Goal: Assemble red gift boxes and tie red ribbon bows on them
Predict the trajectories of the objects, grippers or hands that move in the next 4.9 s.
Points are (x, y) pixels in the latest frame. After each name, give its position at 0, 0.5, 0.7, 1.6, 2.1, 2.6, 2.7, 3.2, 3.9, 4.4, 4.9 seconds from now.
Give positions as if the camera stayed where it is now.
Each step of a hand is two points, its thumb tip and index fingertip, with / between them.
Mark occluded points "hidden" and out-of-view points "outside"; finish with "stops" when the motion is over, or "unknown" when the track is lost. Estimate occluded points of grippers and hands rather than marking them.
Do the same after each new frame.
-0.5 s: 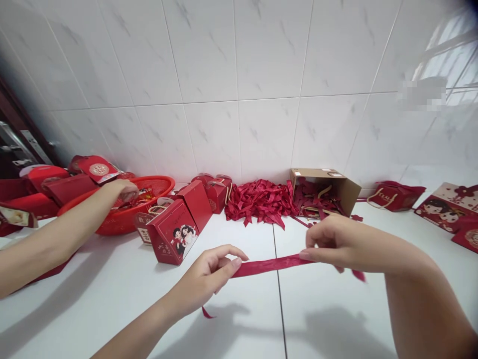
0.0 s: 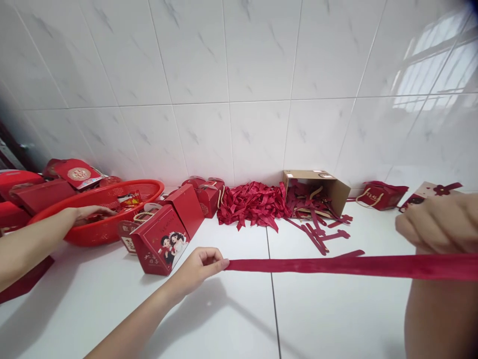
red satin ribbon: (336, 265) (258, 254) (244, 257) (244, 249) (245, 249) (241, 251) stops
dark red handle strap: hidden hidden hidden hidden hidden hidden hidden (299, 205) (254, 281) (262, 312) (232, 305)
left hand: (232, 260)/(220, 272) (195, 234)/(189, 246) (209, 242)/(215, 243) (233, 276)/(238, 258) (233, 276)/(239, 258) (233, 277)/(239, 260) (233, 276)/(238, 260) (228, 258)/(232, 246) (250, 243)/(264, 239) (258, 256)/(269, 264) (255, 251)/(267, 254)

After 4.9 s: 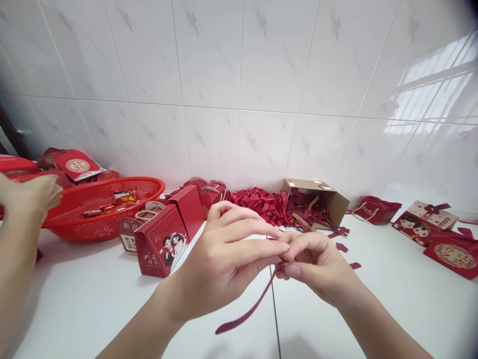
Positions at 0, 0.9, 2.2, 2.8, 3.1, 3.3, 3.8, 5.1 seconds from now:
red gift box with cartoon couple print: (161, 241) (161, 241) (166, 249) (269, 265) (269, 259) (268, 259) (281, 263) (231, 319)
dark red handle strap: (255, 304) (257, 322) (271, 308) (242, 287) (243, 288) (247, 281) (261, 291) (245, 283)
left hand: (275, 253)/(290, 256) (281, 255)/(297, 258) (173, 226)/(176, 201) (252, 212)/(253, 219) (257, 221)/(256, 227) (259, 227)/(260, 228) (264, 237)/(273, 235) (242, 273)/(258, 277)
right hand: (286, 276)/(292, 263) (290, 269)/(298, 265) (319, 271)/(326, 276) (281, 253)/(283, 252) (281, 247)/(283, 244) (284, 242)/(284, 241) (289, 238)/(299, 213) (244, 344)/(254, 342)

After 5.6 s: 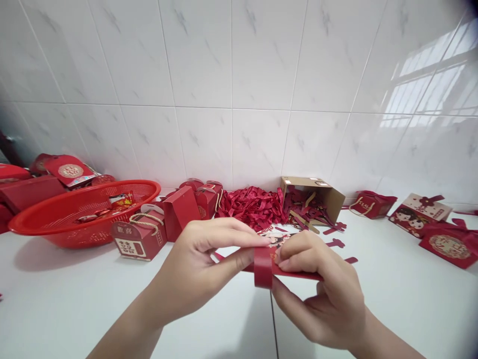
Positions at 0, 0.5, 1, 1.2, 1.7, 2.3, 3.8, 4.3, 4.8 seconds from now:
red gift box with cartoon couple print: (278, 253) (281, 251) (285, 247) (281, 247) (278, 242) (278, 245) (404, 212) stops
dark red handle strap: (263, 269) (261, 276) (278, 293) (277, 301) (279, 303) (274, 313) (414, 189) stops
left hand: (257, 255)/(277, 249) (264, 261)/(280, 254) (263, 281)/(288, 275) (263, 267)/(283, 279) (260, 267)/(283, 284) (259, 272)/(279, 287) (170, 203)/(150, 202) (173, 210)/(165, 212) (184, 193)/(185, 195)
right hand: (280, 275)/(283, 279) (284, 275)/(288, 278) (293, 274)/(303, 277) (291, 275)/(297, 276) (291, 271)/(279, 258) (289, 277)/(283, 278) (429, 194)/(442, 190) unknown

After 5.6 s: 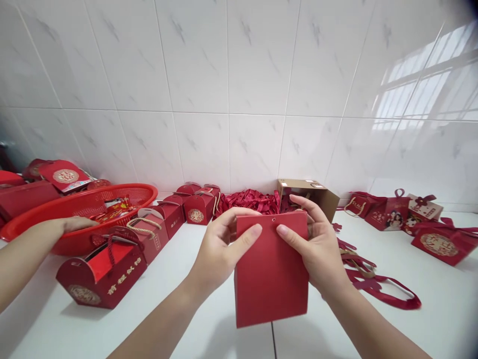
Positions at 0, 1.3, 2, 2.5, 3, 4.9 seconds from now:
plain red gift box: (271, 267) (217, 263) (238, 272) (254, 275) (255, 278) hidden
white wedding couple card: hidden (285, 205) (262, 246) (264, 249) (262, 250) hidden
left hand: (262, 226)/(258, 216) (212, 197)/(213, 199) (244, 212)/(243, 220) (258, 219)/(248, 219) (255, 217)/(250, 226) unknown
right hand: (281, 226)/(292, 198) (309, 197)/(283, 195) (287, 212)/(267, 219) (271, 225)/(274, 230) (272, 227)/(276, 229) (342, 246)/(349, 247)

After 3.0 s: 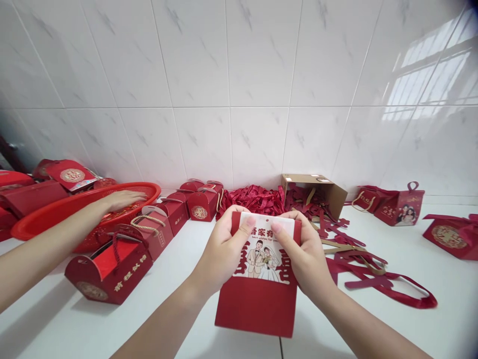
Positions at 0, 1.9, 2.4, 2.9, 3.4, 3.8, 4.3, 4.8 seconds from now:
plain red gift box: (258, 279) hidden hidden (201, 250) (234, 264) (239, 267) (255, 282) (265, 267)
white wedding couple card: (265, 249) hidden hidden (189, 238) (229, 261) (241, 264) (241, 280) (250, 266)
right hand: (276, 224)/(280, 227) (349, 242)/(357, 243) (344, 230)/(346, 230) (327, 242)/(332, 247) (287, 267)/(281, 285) (289, 264)/(278, 286) (289, 260)/(277, 269) (274, 254)/(295, 222)

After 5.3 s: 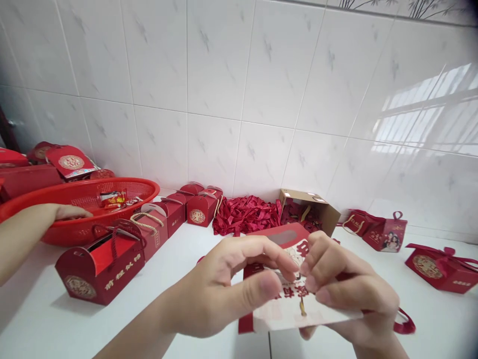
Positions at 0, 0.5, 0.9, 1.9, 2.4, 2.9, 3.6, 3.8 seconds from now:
plain red gift box: (280, 264) (286, 260) (287, 257) (305, 239) (316, 237) (289, 260) (296, 252) (298, 252)
white wedding couple card: (300, 289) (293, 282) (292, 277) (305, 239) (312, 237) (286, 276) (295, 261) (297, 262)
gold handle strap: (307, 332) (294, 325) (287, 317) (284, 248) (271, 232) (250, 308) (264, 290) (265, 293)
left hand: (293, 283)/(302, 283) (284, 303)/(302, 311) (279, 295)/(280, 310) (283, 263)/(267, 256) (244, 229)/(244, 234) (261, 268)/(276, 272) (273, 274)/(295, 271) (275, 275)/(297, 278)
right hand: (306, 318)/(320, 309) (302, 297)/(311, 311) (291, 299)/(310, 313) (303, 251)/(323, 254) (309, 248)/(330, 250) (280, 296)/(292, 299) (289, 281)/(307, 281) (289, 283)/(306, 282)

